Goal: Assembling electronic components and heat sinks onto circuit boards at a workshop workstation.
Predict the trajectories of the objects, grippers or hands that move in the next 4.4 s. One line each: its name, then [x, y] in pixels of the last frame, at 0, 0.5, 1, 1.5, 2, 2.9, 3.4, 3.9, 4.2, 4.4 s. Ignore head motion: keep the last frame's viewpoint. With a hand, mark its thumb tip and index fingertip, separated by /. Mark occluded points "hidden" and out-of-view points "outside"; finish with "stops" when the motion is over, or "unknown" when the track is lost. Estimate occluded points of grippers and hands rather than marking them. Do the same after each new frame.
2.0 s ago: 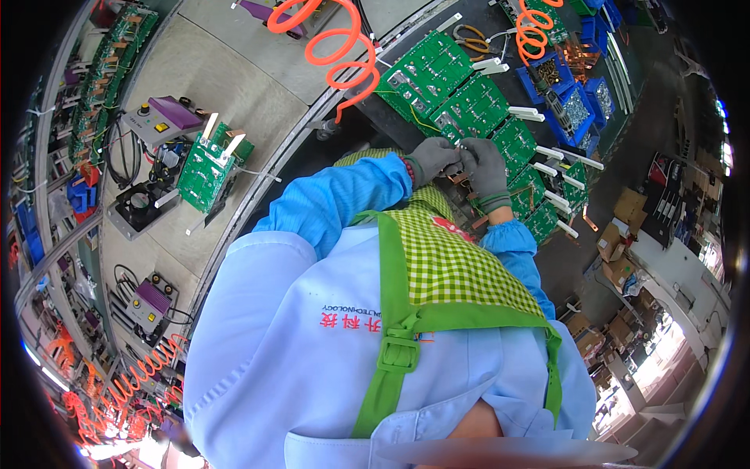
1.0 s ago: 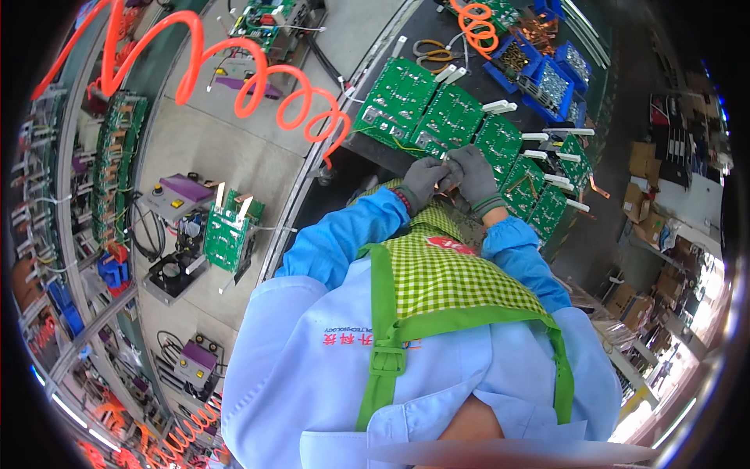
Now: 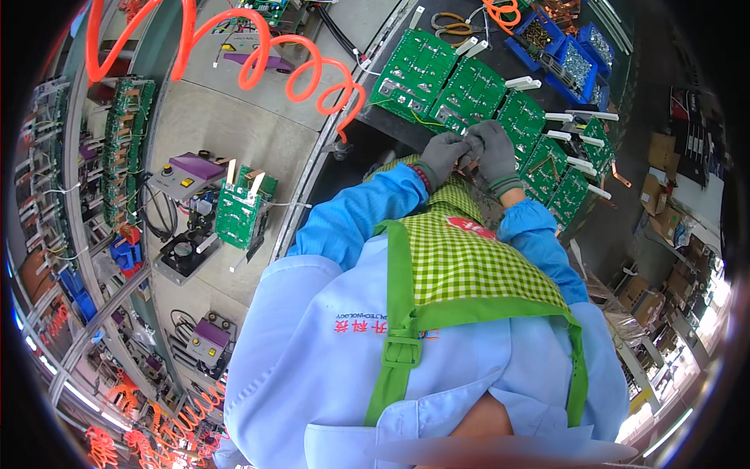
flat copper strip: hidden hidden hidden hidden hidden hidden [559, 2] [599, 32] [603, 41] [497, 129]
bent copper strip: hidden hidden hidden hidden hidden hidden hidden [600, 37] [605, 51] [524, 147]
left hand: [466, 145]/[469, 147] [466, 148]/[471, 146] [469, 148]/[473, 145] [468, 146]/[473, 144] [464, 144]/[468, 145] [386, 171]/[390, 172] [395, 155]/[400, 157] [396, 157]/[402, 152] [399, 153]/[403, 150] [406, 138]/[414, 137]
right hand: [472, 137]/[473, 133] [472, 138]/[475, 130] [472, 141]/[477, 132] [474, 142]/[481, 131] [474, 146]/[482, 141] [545, 9]/[553, 2] [559, 8]/[563, 10] [607, 20]/[610, 22] [620, 47]/[617, 37] [515, 109]/[510, 97]

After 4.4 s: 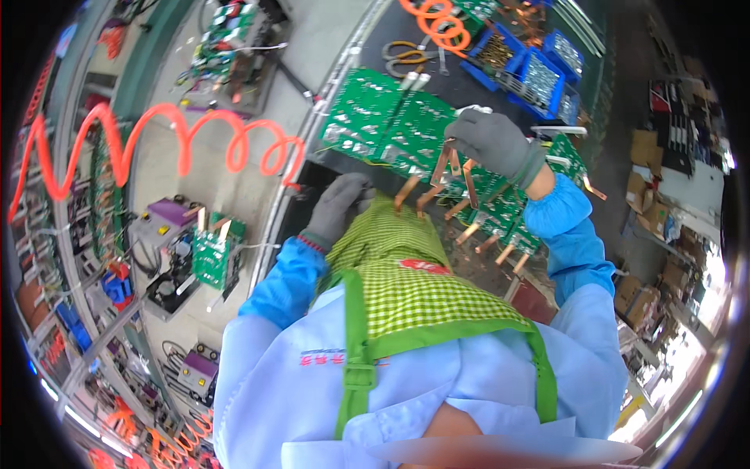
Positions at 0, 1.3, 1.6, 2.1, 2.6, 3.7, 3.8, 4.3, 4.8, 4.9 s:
flat copper strip: [441, 165] [417, 150] [420, 146] [398, 167] [417, 152] stops
bent copper strip: [469, 182] [420, 129] stops
angled copper strip: [405, 192] [405, 192] [405, 192] [405, 192] [394, 174] [403, 194] stops
left hand: [355, 182]/[364, 179] [386, 155]/[392, 160] [389, 154]/[396, 159] [388, 162]/[396, 160] [400, 158]/[402, 158] [369, 173]/[373, 178] [375, 173]/[379, 180] stops
right hand: [459, 141]/[452, 129] [447, 146]/[452, 129] [429, 141]/[435, 128] [417, 176]/[431, 168] [399, 194]/[408, 184] [553, 111]/[549, 97] [559, 112]/[555, 99] [572, 93]/[572, 90] [532, 91]/[525, 79] [531, 92]/[525, 83]

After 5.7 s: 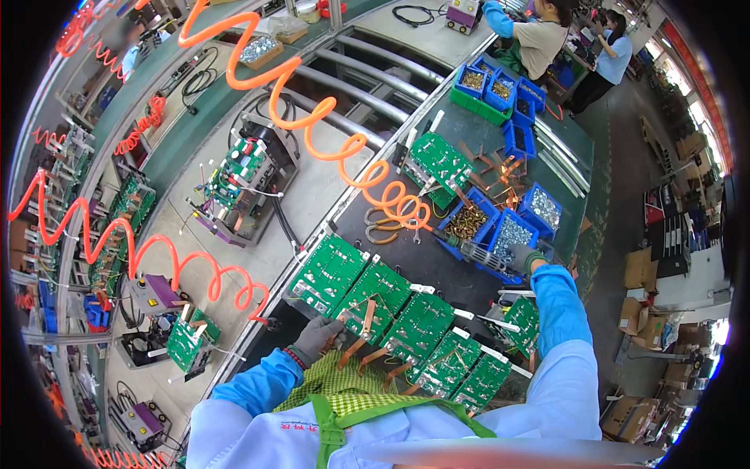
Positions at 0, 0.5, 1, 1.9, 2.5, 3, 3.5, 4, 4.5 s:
left hand: [340, 321]/[343, 325] [339, 324]/[341, 329] [349, 319]/[352, 324] [352, 320]/[354, 323] [353, 321]/[356, 319] [353, 321]/[359, 322] [353, 319]/[358, 317] [315, 312]/[326, 312] [344, 304]/[342, 298]
right hand: [511, 264]/[507, 251] [525, 243]/[525, 237] [360, 317]/[363, 305] [351, 317]/[353, 309] [353, 318]/[356, 312] [347, 323]/[360, 315] [354, 328]/[361, 319] [393, 297]/[400, 289] [377, 316]/[389, 322]

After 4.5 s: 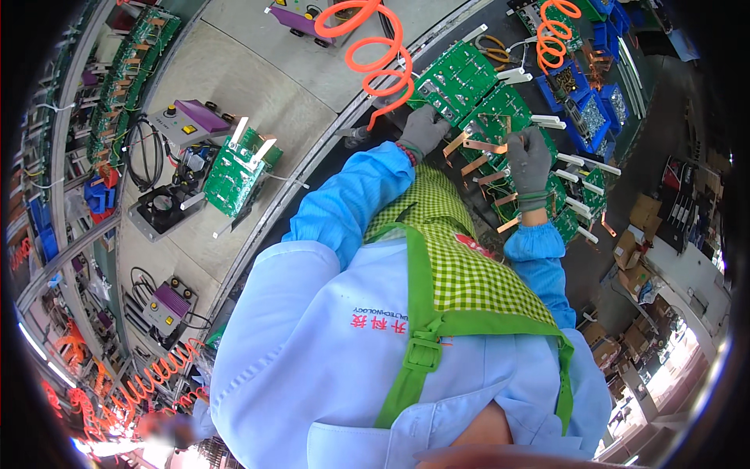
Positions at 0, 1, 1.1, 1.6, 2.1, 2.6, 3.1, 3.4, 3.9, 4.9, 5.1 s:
flat copper strip: [484, 147] [456, 135] [450, 132] [447, 136] [421, 141] [413, 145] [408, 149] [410, 146] [415, 143] [425, 140] [425, 143]
left hand: [447, 122]/[442, 116] [447, 121]/[449, 119] [452, 121]/[452, 121] [453, 121]/[450, 123] [437, 123]/[433, 130] [423, 126]/[423, 130] [416, 126]/[416, 130] [419, 127]/[418, 132] [424, 124]/[424, 128] [437, 128]/[435, 135] [440, 126]/[436, 130]
right hand: [512, 136]/[521, 146] [462, 140]/[474, 147] [451, 140]/[464, 147] [441, 145]/[452, 145] [635, 142]/[637, 142] [590, 160]/[588, 148] [604, 142]/[604, 136] [579, 140]/[576, 126] [582, 140]/[580, 128] [509, 124]/[509, 111] [447, 121]/[446, 112]

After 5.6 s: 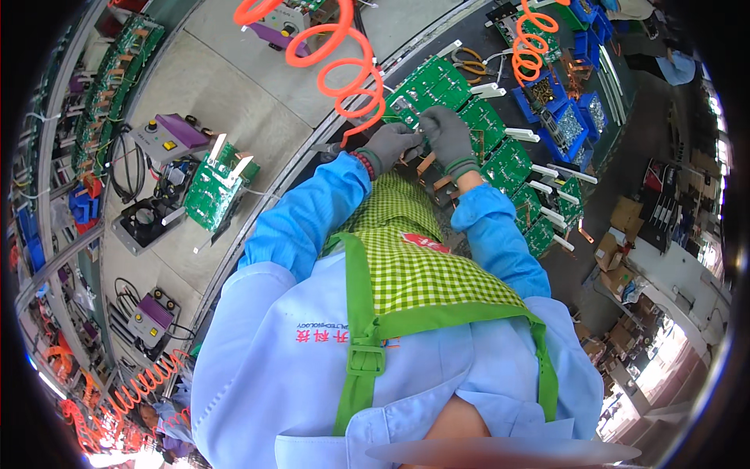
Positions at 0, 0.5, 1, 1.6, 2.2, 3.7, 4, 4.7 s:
bent copper strip: [482, 138] [482, 138] [482, 138] [482, 138] [482, 138] [435, 132] [412, 129] [406, 128]
left hand: [420, 138]/[420, 142] [419, 140]/[419, 142] [422, 143]/[422, 144] [418, 141]/[423, 139] [423, 143]/[423, 142] [384, 105]/[384, 105] [396, 111]/[393, 112] [396, 115]/[399, 111]
right hand: [424, 122]/[426, 116] [426, 134]/[427, 127] [426, 133]/[429, 127] [423, 129]/[435, 118] [423, 136]/[434, 130] [436, 139]/[435, 141] [415, 137]/[414, 138] [411, 136]/[407, 135]

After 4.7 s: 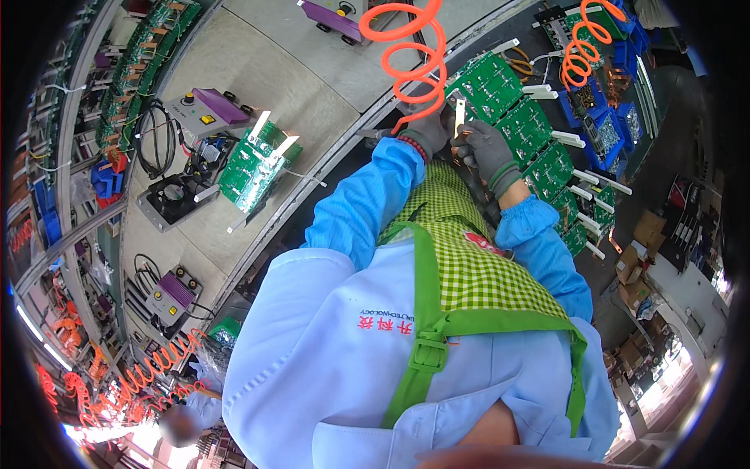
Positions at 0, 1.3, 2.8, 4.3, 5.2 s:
bent copper strip: [459, 121] [412, 121] [421, 126] [437, 125] [442, 123]
left hand: [445, 107]/[449, 104] [420, 103]/[419, 107] [423, 105]/[422, 109] [449, 105]/[449, 109] [451, 108]/[452, 108]
right hand: [464, 129]/[459, 128] [622, 181]/[623, 175] [606, 150]/[606, 145] [459, 98]/[459, 91] [458, 101]/[458, 94]

